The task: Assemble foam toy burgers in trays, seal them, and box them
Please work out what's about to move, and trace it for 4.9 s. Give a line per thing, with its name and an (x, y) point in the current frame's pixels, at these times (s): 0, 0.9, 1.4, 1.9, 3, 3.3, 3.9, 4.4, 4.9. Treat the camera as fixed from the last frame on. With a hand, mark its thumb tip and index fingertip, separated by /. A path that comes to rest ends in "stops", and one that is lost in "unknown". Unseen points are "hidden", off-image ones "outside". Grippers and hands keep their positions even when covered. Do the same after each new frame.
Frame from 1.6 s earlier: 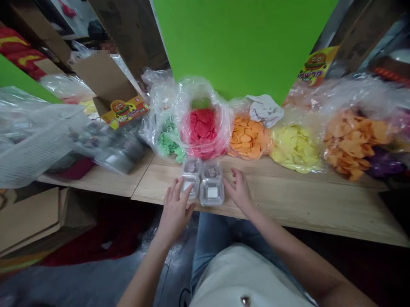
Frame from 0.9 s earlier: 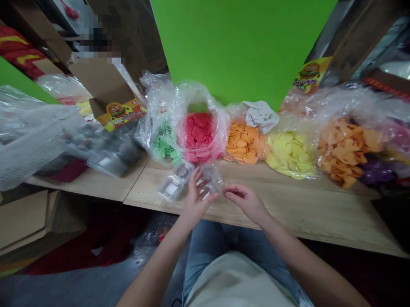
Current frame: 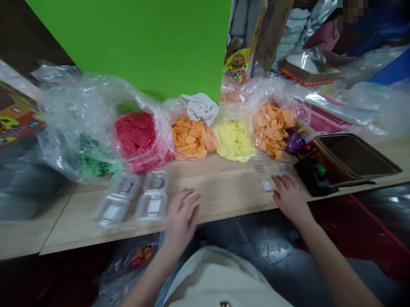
stack of clear plastic trays: (118, 200) (118, 200) (118, 200) (118, 200) (118, 200) (118, 200) (119, 199) (40, 214) (30, 222)
stack of clear plastic trays: (154, 195) (157, 194) (152, 194) (152, 194) (152, 194) (152, 194) (152, 195) (148, 198) (142, 201)
clear clamshell tray: (283, 176) (290, 180) stops
clear clamshell tray: hidden hidden (229, 175) (261, 187) (251, 187) (251, 174) (252, 178) stops
clear clamshell tray: hidden hidden hidden (211, 191) (228, 179) stops
clear clamshell tray: hidden hidden hidden hidden (185, 187) (190, 177) (199, 184) stops
left hand: (196, 207)/(200, 194) (145, 209)/(139, 185) unknown
right hand: (272, 189)/(267, 178) (149, 211)/(149, 211) (224, 195)/(221, 192) (224, 197)/(218, 196) (235, 210)/(234, 193) (255, 191)/(249, 182) (159, 199)/(165, 180) (149, 202)/(148, 191) (141, 202)/(142, 195)

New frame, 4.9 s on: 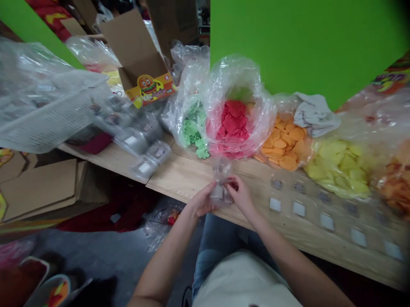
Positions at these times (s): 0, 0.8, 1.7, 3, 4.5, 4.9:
stack of clear plastic trays: (151, 161) (151, 161) (151, 161) (151, 161) (151, 159) (122, 131)
stack of clear plastic trays: (221, 182) (218, 179) (194, 181) (184, 176) hidden hidden
clear clamshell tray: hidden (246, 178) (255, 180) stops
clear clamshell tray: hidden hidden (224, 182) (234, 185) stops
left hand: (217, 181)/(225, 184) (216, 179)/(224, 179) (192, 183)/(202, 182) (176, 167)/(188, 172) (148, 174)/(144, 165) (119, 159)/(110, 151)
right hand: (226, 185)/(225, 179) (255, 183)/(253, 177) (225, 184)/(222, 178) (189, 185)/(184, 184) (174, 180)/(175, 179) (154, 177)/(157, 177)

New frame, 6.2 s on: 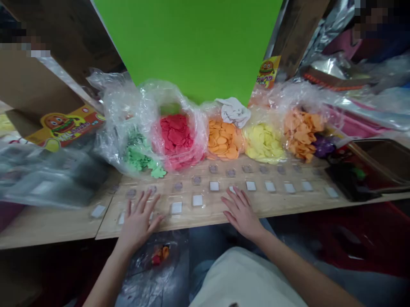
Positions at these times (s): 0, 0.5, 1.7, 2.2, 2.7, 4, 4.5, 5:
handful of orange foam buns: hidden hidden hidden hidden hidden (230, 145) (266, 173) (294, 185)
left hand: (160, 212)/(159, 196) (166, 191)/(164, 181) unknown
right hand: (227, 211)/(223, 199) (238, 173)/(233, 167) unknown

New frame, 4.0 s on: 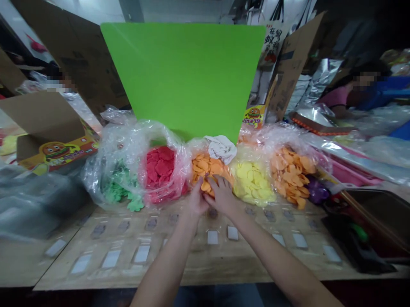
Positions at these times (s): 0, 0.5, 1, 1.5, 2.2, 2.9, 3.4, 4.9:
handful of orange foam buns: (208, 184) (242, 221) (274, 242) (280, 238) (270, 244) (252, 240) (260, 236) (236, 230)
orange foam bun slice: hidden hidden hidden hidden (302, 237) (309, 242) (302, 239) (302, 239)
orange foam bun slice: hidden hidden hidden hidden hidden hidden (261, 246) (281, 241)
left hand: (204, 178)/(211, 176) (243, 221)/(245, 208) (268, 234)/(272, 224) (274, 234)/(274, 219) (267, 235)/(272, 230) (256, 239)/(250, 223) (260, 233)/(256, 218) (241, 231)/(231, 213)
right hand: (206, 195)/(207, 179) (256, 206)/(247, 205) (349, 247)/(356, 242) (316, 246)/(309, 238) (307, 235)/(306, 231) (298, 236)/(292, 231) (281, 247)/(274, 237) (260, 241)/(259, 241)

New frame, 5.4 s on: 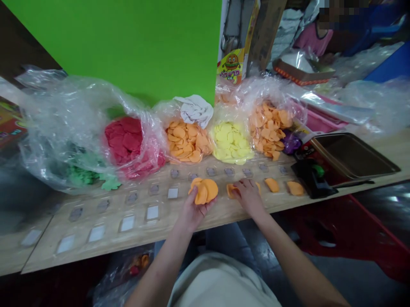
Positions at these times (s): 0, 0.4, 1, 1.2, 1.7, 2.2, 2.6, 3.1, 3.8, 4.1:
handful of orange foam buns: (204, 190) (200, 197) (190, 201) (187, 203) (159, 218) (166, 215) (146, 221) (122, 219) (118, 237) (92, 240)
orange foam bun slice: hidden hidden hidden hidden (199, 189) (190, 201) stops
orange foam bun slice: hidden hidden hidden hidden hidden hidden (168, 199) (173, 188) (171, 196) (171, 196)
left hand: (198, 186)/(205, 182) (201, 194)/(203, 188) (194, 201)/(194, 192) (190, 204)/(191, 195) (161, 208)/(163, 202) (165, 206)/(171, 201) (142, 209)/(149, 204) (124, 213)/(123, 215) (124, 225)/(128, 221) (86, 246)/(92, 223)
right hand: (236, 190)/(234, 187) (217, 189)/(220, 187) (216, 190)/(214, 188) (213, 193)/(214, 192) (197, 186)/(200, 181) (183, 204)/(182, 202) (169, 191)/(169, 191) (169, 187)/(171, 187) (144, 211)/(146, 208) (144, 216)/(142, 214)

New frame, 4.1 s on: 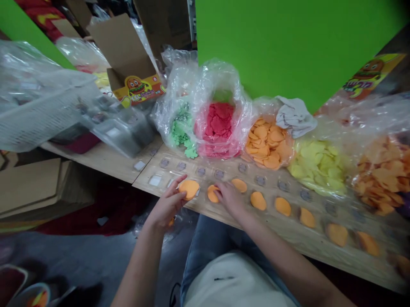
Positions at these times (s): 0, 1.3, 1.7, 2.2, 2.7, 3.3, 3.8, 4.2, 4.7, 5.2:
orange foam bun slice: hidden (165, 190) (168, 187) (175, 180) stops
orange foam bun slice: hidden hidden hidden hidden (263, 134) (148, 175) (151, 175) stops
left hand: (188, 192)/(187, 176) (161, 185)/(163, 181) (157, 184)/(159, 180) (174, 193)/(175, 185) (185, 191)/(190, 186) (145, 175)/(145, 177) (154, 179)/(153, 178) (156, 183)/(157, 178) (192, 200)/(197, 195) (217, 140)/(219, 137)
right hand: (216, 191)/(213, 188) (182, 182)/(181, 180) (171, 182)/(168, 183) (242, 132)/(240, 129) (259, 133)/(264, 132) (202, 188)/(199, 184) (216, 196)/(212, 194) (262, 165)/(258, 164) (259, 166)/(259, 158) (283, 192)/(275, 186)

